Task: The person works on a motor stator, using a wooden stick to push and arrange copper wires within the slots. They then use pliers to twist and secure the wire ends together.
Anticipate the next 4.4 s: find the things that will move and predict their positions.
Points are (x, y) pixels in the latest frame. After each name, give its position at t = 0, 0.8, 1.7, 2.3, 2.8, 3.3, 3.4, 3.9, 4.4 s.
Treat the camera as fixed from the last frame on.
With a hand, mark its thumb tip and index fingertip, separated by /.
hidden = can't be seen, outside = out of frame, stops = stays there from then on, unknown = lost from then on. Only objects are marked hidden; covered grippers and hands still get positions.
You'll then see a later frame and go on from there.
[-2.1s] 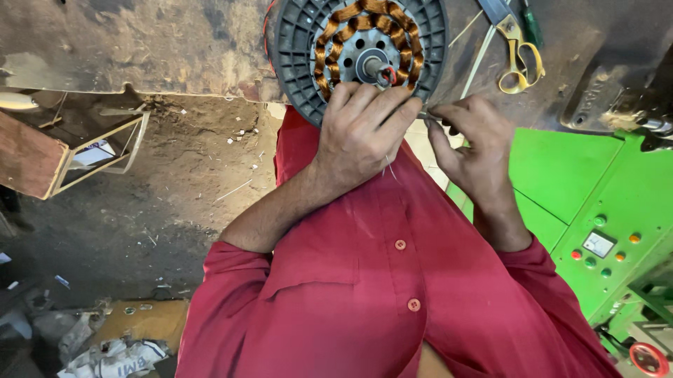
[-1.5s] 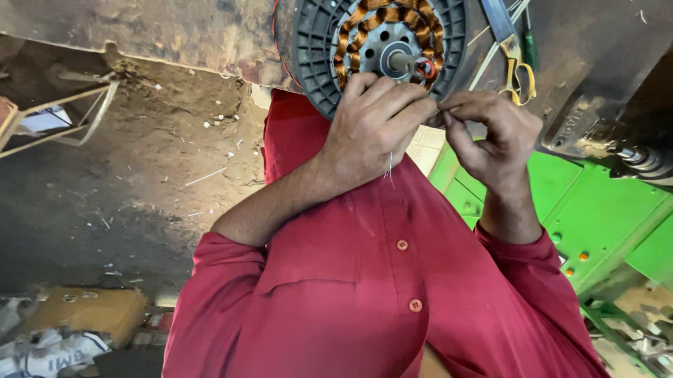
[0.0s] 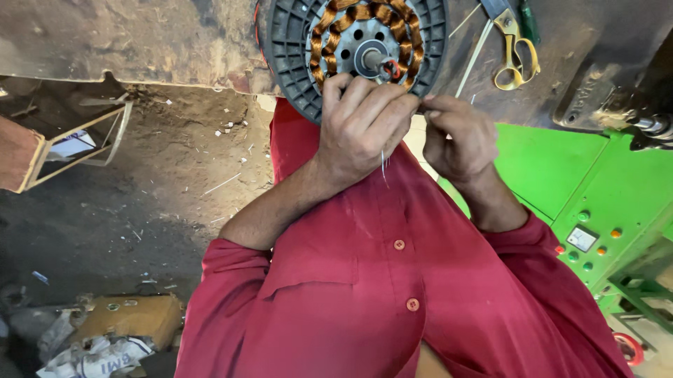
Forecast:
left hand: (413, 109)/(412, 97) (410, 110)/(415, 98) (413, 108)/(410, 99) (410, 113)/(417, 104) (413, 114)/(416, 107) (409, 112)/(415, 105) (406, 115)/(417, 107) (404, 116)/(415, 109) (404, 119)/(415, 112)
right hand: (430, 107)/(435, 113) (439, 85)/(443, 84) (426, 116)/(436, 122) (435, 104)/(438, 105) (430, 110)/(441, 100) (440, 115)/(433, 115) (442, 108)/(452, 98) (428, 120)/(433, 110) (440, 115)/(435, 108)

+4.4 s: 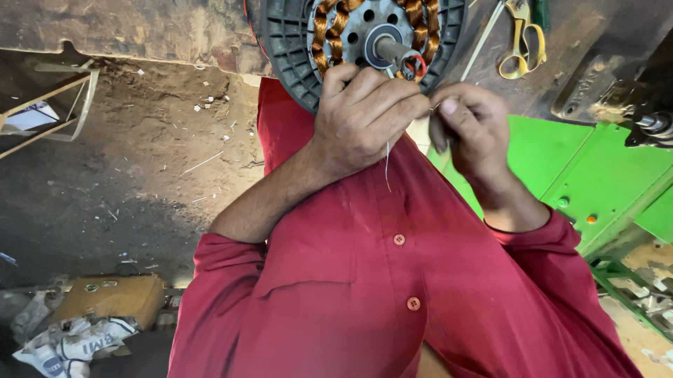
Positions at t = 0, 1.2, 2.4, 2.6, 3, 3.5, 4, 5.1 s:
right hand: (446, 104)/(440, 95) (457, 101)/(476, 87) (431, 111)/(441, 108) (446, 108)/(438, 132) (444, 112)/(440, 120) (437, 114)/(442, 116) (432, 110)/(443, 108) (437, 118)/(440, 121)

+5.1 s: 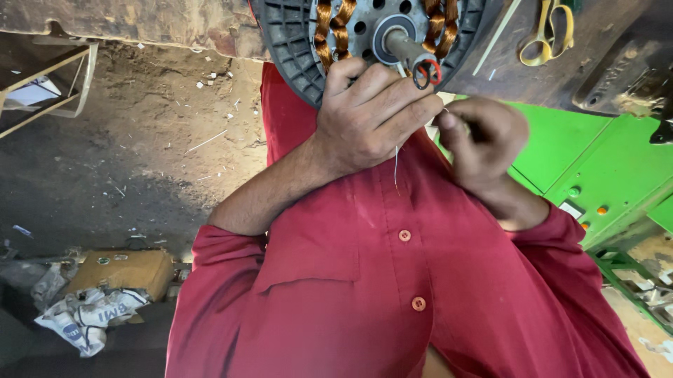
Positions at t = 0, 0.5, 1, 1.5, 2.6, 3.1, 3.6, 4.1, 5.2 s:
copper-wound motor stator on black round base: (386, 23) (385, 24) (386, 24) (385, 23) (385, 26) (385, 27) (386, 25) (387, 10) (398, 10)
copper wire leads with white sleeves: (445, 108) (445, 110) (446, 108) (444, 105) (445, 109) (444, 109) (443, 108) (401, 77) (416, 78)
left hand: (423, 106)/(440, 96) (421, 104)/(439, 97) (420, 101)/(440, 97) (420, 101)/(439, 95) (420, 102)/(440, 98) (424, 106)/(442, 98) (430, 114)/(435, 104) (357, 142)/(347, 58) (401, 82)/(399, 61)
right hand: (452, 111)/(456, 113) (447, 116)/(448, 118) (449, 104)/(456, 100) (442, 104)/(452, 103) (443, 116)/(451, 113) (441, 107)/(450, 108) (442, 107)/(451, 107) (460, 109)/(447, 99) (479, 57)/(492, 51)

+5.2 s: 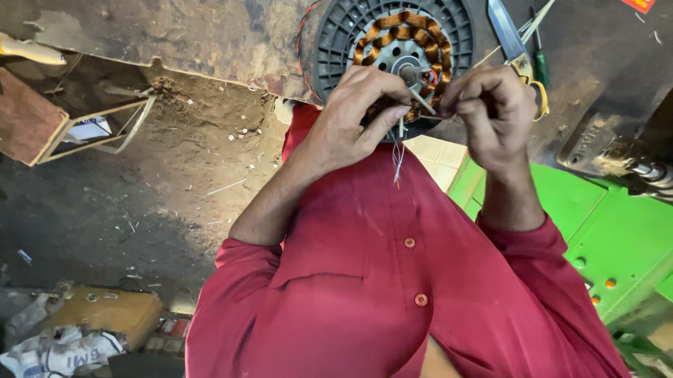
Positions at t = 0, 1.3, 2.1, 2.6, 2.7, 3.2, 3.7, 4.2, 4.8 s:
copper-wound motor stator on black round base: (402, 63) (395, 63) (395, 62) (398, 64) (399, 65) (398, 67) (393, 68) (389, 71) (387, 71)
copper wire leads with white sleeves: (414, 107) (398, 126) (426, 107) (427, 106) (423, 103) (426, 110) (425, 128) (424, 115) (421, 119)
left hand: (404, 109)/(403, 94) (394, 113)/(391, 105) (407, 128)/(416, 106) (411, 130)/(423, 105) (413, 130)/(424, 108) (411, 130)/(423, 115) (411, 129)/(414, 112) (408, 133)/(415, 116) (408, 133)/(411, 116)
right hand: (456, 94)/(465, 90) (405, 125)/(406, 112) (449, 120)/(446, 111) (447, 129)/(450, 120) (430, 113)/(439, 116) (438, 113)/(445, 112) (432, 134)/(433, 131) (447, 98)/(454, 104) (437, 115)/(429, 117)

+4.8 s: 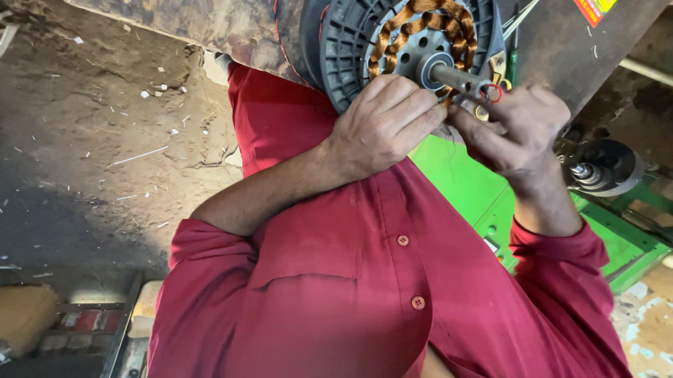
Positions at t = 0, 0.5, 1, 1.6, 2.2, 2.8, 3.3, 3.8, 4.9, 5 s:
right hand: (461, 107)/(454, 109) (472, 102)/(465, 91) (444, 121)/(454, 113) (455, 118)/(459, 117) (451, 115)/(456, 112) (457, 119)/(458, 112) (463, 107)/(452, 94) (458, 110)/(458, 105) (458, 120)/(461, 113) (457, 114)/(458, 106)

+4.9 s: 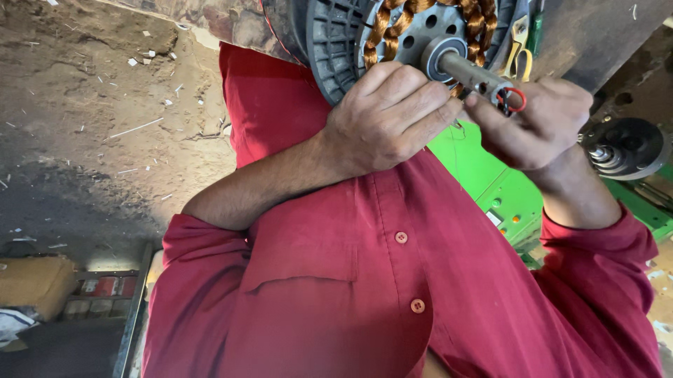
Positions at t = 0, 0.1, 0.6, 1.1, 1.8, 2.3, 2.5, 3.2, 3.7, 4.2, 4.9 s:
copper-wound motor stator on black round base: (429, 37) (427, 38) (429, 34) (430, 32) (428, 21) (432, 29) (429, 24) (432, 32) (467, 24) (467, 24) (446, 18)
copper wire leads with white sleeves: (460, 113) (458, 115) (467, 108) (455, 122) (453, 117) (452, 129) (451, 126) (449, 100) (468, 88) (468, 88) (467, 68)
left hand: (438, 115)/(449, 100) (437, 115)/(454, 98) (436, 116)/(461, 98) (440, 116)/(465, 104) (442, 116)/(465, 108) (441, 118)/(461, 110) (440, 122)/(465, 112) (441, 107)/(451, 108) (457, 160)/(455, 51) (436, 130)/(434, 69) (443, 104)/(448, 88)
right hand: (472, 108)/(476, 101) (472, 102)/(473, 93) (472, 120)/(477, 126) (458, 120)/(464, 116) (465, 132)/(486, 127) (463, 132)/(472, 128) (459, 142)/(478, 137) (452, 109)/(460, 107) (564, 173)/(545, 84) outside (476, 92)/(495, 92)

